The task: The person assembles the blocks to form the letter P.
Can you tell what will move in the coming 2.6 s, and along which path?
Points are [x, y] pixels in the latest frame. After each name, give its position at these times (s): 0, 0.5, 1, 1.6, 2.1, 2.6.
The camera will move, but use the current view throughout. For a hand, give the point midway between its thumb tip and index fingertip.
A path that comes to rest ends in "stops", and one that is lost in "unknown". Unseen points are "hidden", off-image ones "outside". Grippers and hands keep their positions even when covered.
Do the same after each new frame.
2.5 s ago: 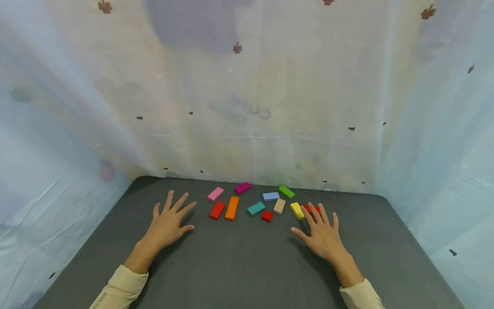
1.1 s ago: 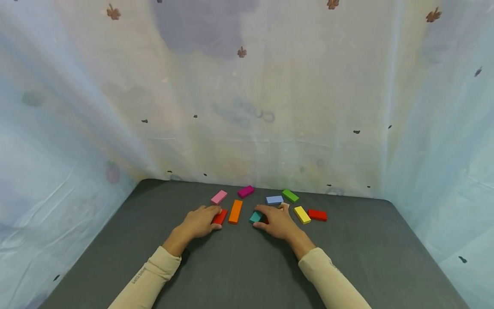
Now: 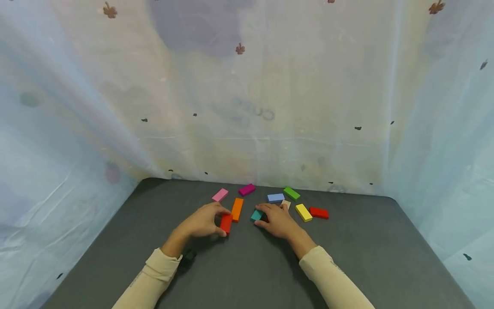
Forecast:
red rectangular block: [226, 224] [241, 224] [233, 227] [232, 242] [232, 250] [231, 257]
left hand: [226, 227] [241, 225] [233, 230] [232, 246] [232, 255] [229, 262]

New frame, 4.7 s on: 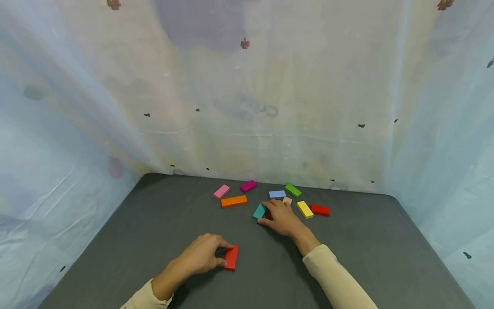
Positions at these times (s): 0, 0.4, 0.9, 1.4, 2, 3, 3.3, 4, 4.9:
teal block: [259, 211] [260, 211] [259, 213] [249, 215] [238, 221] [234, 235] stops
right hand: [256, 213] [257, 213] [256, 213] [246, 215] [235, 222] [231, 236] [231, 236] [233, 235] [238, 215]

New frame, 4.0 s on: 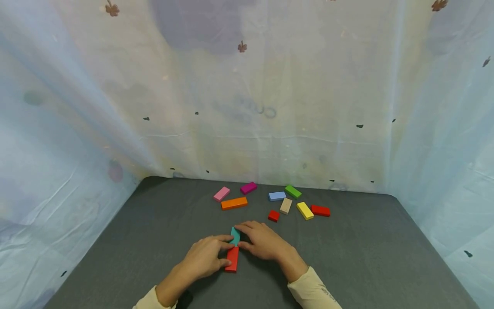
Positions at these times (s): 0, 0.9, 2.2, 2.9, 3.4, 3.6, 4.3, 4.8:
light pink block: [222, 194] [222, 194] [221, 194] [215, 198] [210, 203] [210, 203] [213, 204] [221, 206]
right hand: [233, 237] [238, 217] [218, 194] [213, 200] [206, 205] [207, 204] [210, 205] [217, 208]

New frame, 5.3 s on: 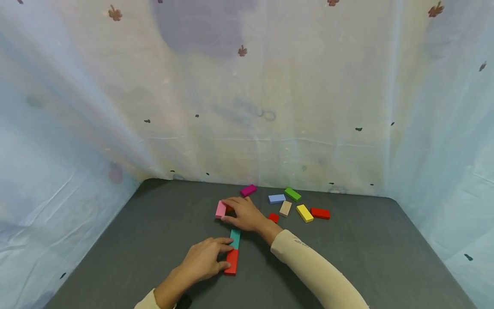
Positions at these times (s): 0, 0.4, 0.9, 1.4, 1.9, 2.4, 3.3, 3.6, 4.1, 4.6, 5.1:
light pink block: [221, 209] [221, 209] [222, 209] [228, 210] [231, 213] [233, 216] [238, 218] stops
right hand: [218, 211] [218, 211] [218, 211] [224, 212] [227, 215] [230, 218] [235, 220] stops

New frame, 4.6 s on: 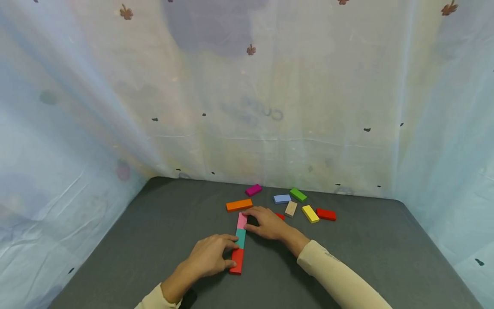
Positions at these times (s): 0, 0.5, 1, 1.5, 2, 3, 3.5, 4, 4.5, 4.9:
right hand: [240, 222] [239, 221] [239, 223] [238, 225] [244, 214] [234, 201] stops

